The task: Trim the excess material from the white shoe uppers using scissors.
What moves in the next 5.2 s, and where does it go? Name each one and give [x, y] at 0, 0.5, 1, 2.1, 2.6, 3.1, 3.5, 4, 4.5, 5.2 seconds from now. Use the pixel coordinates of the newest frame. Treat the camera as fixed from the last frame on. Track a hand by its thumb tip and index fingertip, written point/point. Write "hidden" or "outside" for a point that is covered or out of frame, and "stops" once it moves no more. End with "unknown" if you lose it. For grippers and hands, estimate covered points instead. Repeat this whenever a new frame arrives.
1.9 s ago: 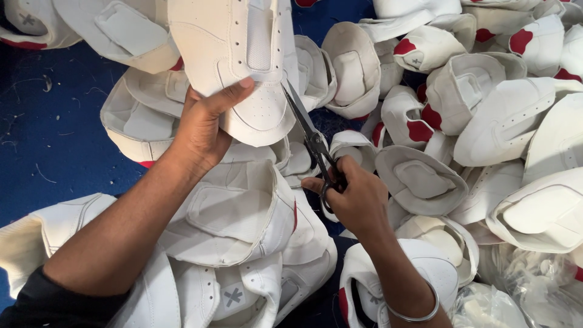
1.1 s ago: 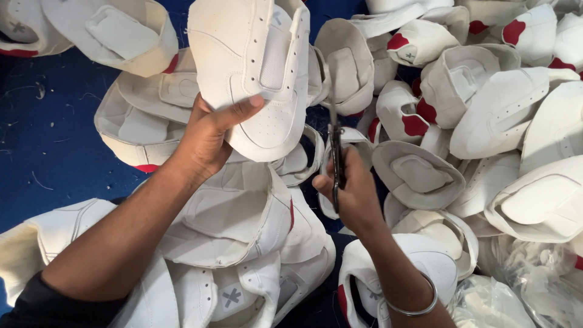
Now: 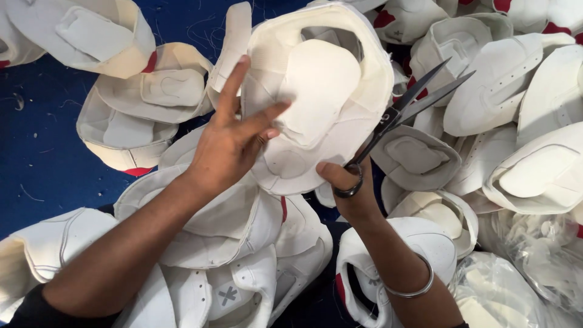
black metal scissors: [389, 118] [379, 122] [382, 122] [371, 126] [307, 128] [294, 140] [292, 140] [285, 142] [368, 109] [405, 116]
white shoe upper with red heel: [316, 98] [304, 101] [307, 101] [291, 111] [237, 61] [235, 63] [247, 72] [255, 72] [291, 85] [310, 109]
left hand: [278, 134]/[288, 109] [264, 130]/[267, 128] [261, 129]/[264, 131] [261, 127]/[263, 132] [219, 92]/[218, 95] [218, 90]/[215, 92] [219, 92]/[219, 92] [226, 93]/[225, 94] [231, 98]/[234, 104] [231, 94]/[254, 98]
right hand: [323, 170]/[327, 143] [313, 176]/[318, 132] [317, 172]/[325, 129] [310, 164]/[312, 139] [303, 169]/[332, 169] [301, 175]/[329, 166] [299, 175]/[325, 171] [294, 178]/[322, 172] [334, 144]/[328, 139] [341, 144]/[341, 125]

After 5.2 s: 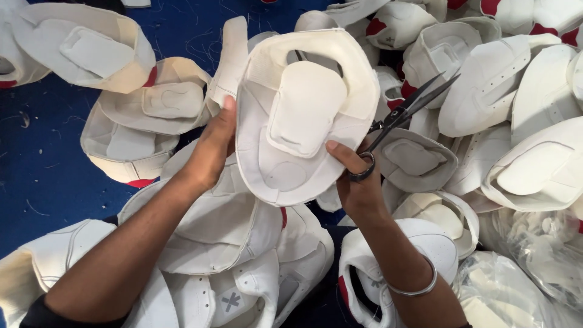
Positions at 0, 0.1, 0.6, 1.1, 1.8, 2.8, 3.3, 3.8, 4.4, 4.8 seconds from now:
black metal scissors: [397, 117] [401, 116] [418, 127] [416, 123] [337, 117] [323, 123] [304, 129] [309, 130] [308, 131] [344, 142]
white shoe upper with red heel: [305, 114] [310, 112] [329, 100] [324, 103] [294, 134] [234, 90] [222, 81] [226, 78] [234, 85] [250, 85]
left hand: [228, 104]/[251, 107] [260, 121]/[257, 124] [257, 113]/[237, 97] [222, 95]/[212, 96] [242, 117]/[231, 76] [208, 92]/[222, 82] [212, 92]/[220, 83] [240, 111]/[238, 98] [258, 127]/[251, 113] [264, 152]/[260, 145]
right hand: [336, 146]/[337, 128] [339, 144]/[339, 124] [352, 140]/[358, 132] [349, 139]/[355, 131] [333, 172]/[330, 158] [309, 158]/[336, 152] [300, 164]/[330, 156] [294, 174]/[329, 160] [302, 164]/[321, 165] [323, 156]/[332, 160]

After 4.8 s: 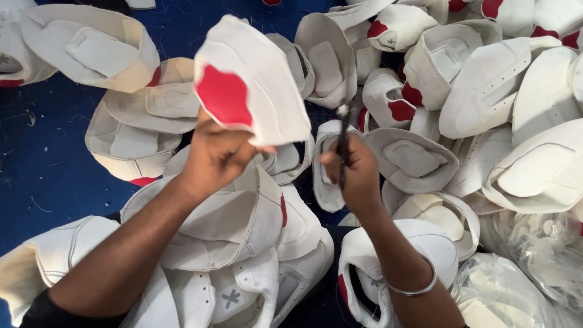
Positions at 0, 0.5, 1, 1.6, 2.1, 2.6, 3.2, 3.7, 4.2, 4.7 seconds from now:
black metal scissors: [343, 141] [392, 101] [417, 103] [412, 101] [544, 139] [414, 112] [454, 103] [421, 103] [463, 123] [454, 103]
white shoe upper with red heel: [251, 84] [316, 154] [325, 89] [303, 122] [510, 60] hidden hidden hidden hidden hidden
white shoe upper with red heel: [233, 36] [233, 36] [233, 36] [233, 36] [233, 36] [246, 100] [272, 112] [264, 116] [262, 116] [267, 119]
left hand: [264, 150]/[260, 143] [263, 188]/[272, 193] [245, 113]/[239, 84] [246, 113]/[260, 113] [229, 114]/[206, 93] [213, 88]/[215, 98] [261, 127]/[258, 109] [259, 115]/[249, 112] stops
right hand: [322, 156]/[331, 160] [364, 131]/[344, 135] [368, 149]/[357, 125] [364, 127]/[369, 121] [537, 131]/[529, 118] [387, 118]/[379, 124] [390, 117]/[389, 125] [378, 117]/[374, 127] [437, 111]/[416, 110] [399, 114]/[398, 112]

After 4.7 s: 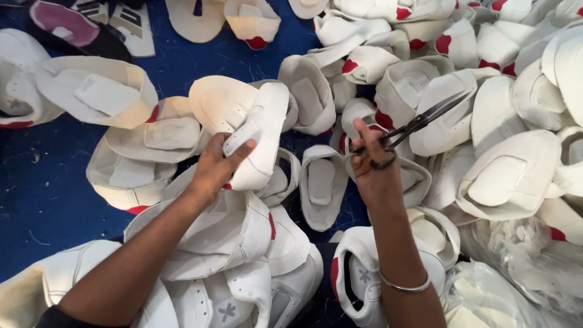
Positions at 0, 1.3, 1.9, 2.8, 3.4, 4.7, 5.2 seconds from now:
black metal scissors: [417, 123] [371, 129] [344, 131] [340, 131] [339, 132] [387, 132] [392, 129]
white shoe upper with red heel: [258, 138] [254, 138] [252, 139] [255, 141] [256, 141] [275, 145] [288, 152]
white shoe upper with red heel: [220, 104] [218, 104] [217, 103] [218, 103] [218, 102] [257, 90] [273, 98]
left hand: [252, 144]/[243, 144] [255, 144]/[239, 144] [257, 146]/[240, 146] [260, 149]/[238, 146] [260, 149]/[239, 145] [245, 171]/[261, 164] [240, 187]/[259, 193]
right hand: [373, 135]/[373, 134] [346, 142]/[341, 149] [343, 142]/[330, 156] [340, 144]/[328, 157] [339, 144]/[326, 158] [352, 147]/[345, 145] [363, 139]/[356, 139]

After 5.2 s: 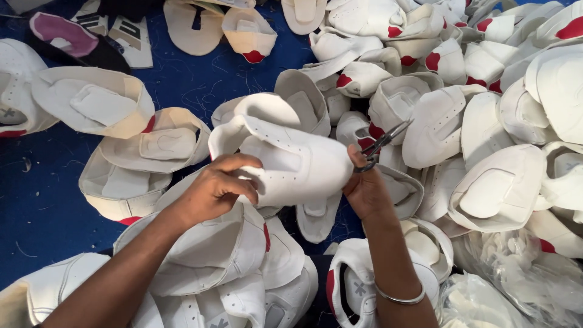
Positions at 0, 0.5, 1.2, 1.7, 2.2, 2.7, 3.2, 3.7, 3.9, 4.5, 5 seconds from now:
black metal scissors: [383, 140] [372, 147] [312, 171] [301, 160] [366, 144] [297, 164] [298, 167] [288, 165] [285, 173] [291, 167] [319, 153]
white shoe upper with red heel: [282, 162] [294, 161] [249, 139] [213, 112] [253, 118] [207, 109] [199, 113] [217, 115] [201, 106] [218, 111] [247, 119]
white shoe upper with red heel: [269, 109] [295, 97] [304, 114] [278, 143] stops
left hand: [235, 196]/[253, 202] [249, 167]/[248, 161] [248, 165]/[251, 153] [229, 162]/[230, 153] [245, 177]/[250, 163] [205, 144]/[204, 126] [194, 137]/[201, 123] [200, 139]/[212, 124] [186, 135]/[198, 115] [194, 140]/[211, 122] [211, 165]/[229, 137]
right hand: [355, 150]/[348, 149] [341, 158]/[342, 154] [294, 192]/[297, 183] [297, 187]/[295, 186] [354, 193]/[338, 193] [326, 186]/[303, 212] [290, 204]/[327, 182] [284, 201]/[315, 205] [280, 210]/[314, 195] [281, 203]/[317, 187] [319, 174]/[316, 181]

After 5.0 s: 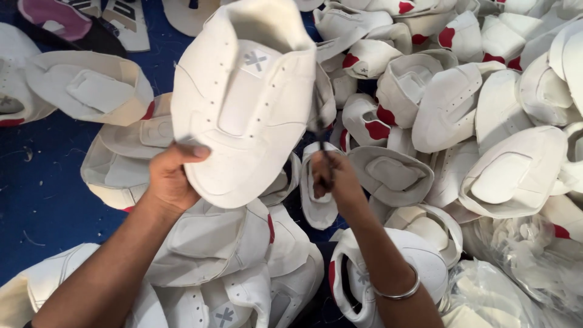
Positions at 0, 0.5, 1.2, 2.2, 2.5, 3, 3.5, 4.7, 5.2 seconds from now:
black metal scissors: [322, 137] [336, 120] [278, 151] [282, 149] [277, 155] [276, 157] [273, 158] [345, 183] [351, 141]
white shoe upper with red heel: [242, 102] [263, 131] [198, 90] [206, 97] [206, 97] [207, 99] [209, 100] [316, 116] [290, 127]
left hand: [204, 153]/[225, 122] [252, 170]/[251, 143] [208, 134]/[207, 109] [216, 135]/[218, 114] [220, 137]/[222, 117] [210, 125]/[227, 123] [213, 125]/[227, 120] [277, 211]/[283, 184] [255, 164]/[269, 144]
right hand: [321, 160]/[319, 167] [317, 159]/[317, 161] [295, 187]/[310, 180] [282, 181]/[308, 182] [271, 196]/[309, 180] [273, 191]/[309, 180] [272, 190]/[307, 185] [309, 183]/[311, 178] [300, 187]/[297, 159]

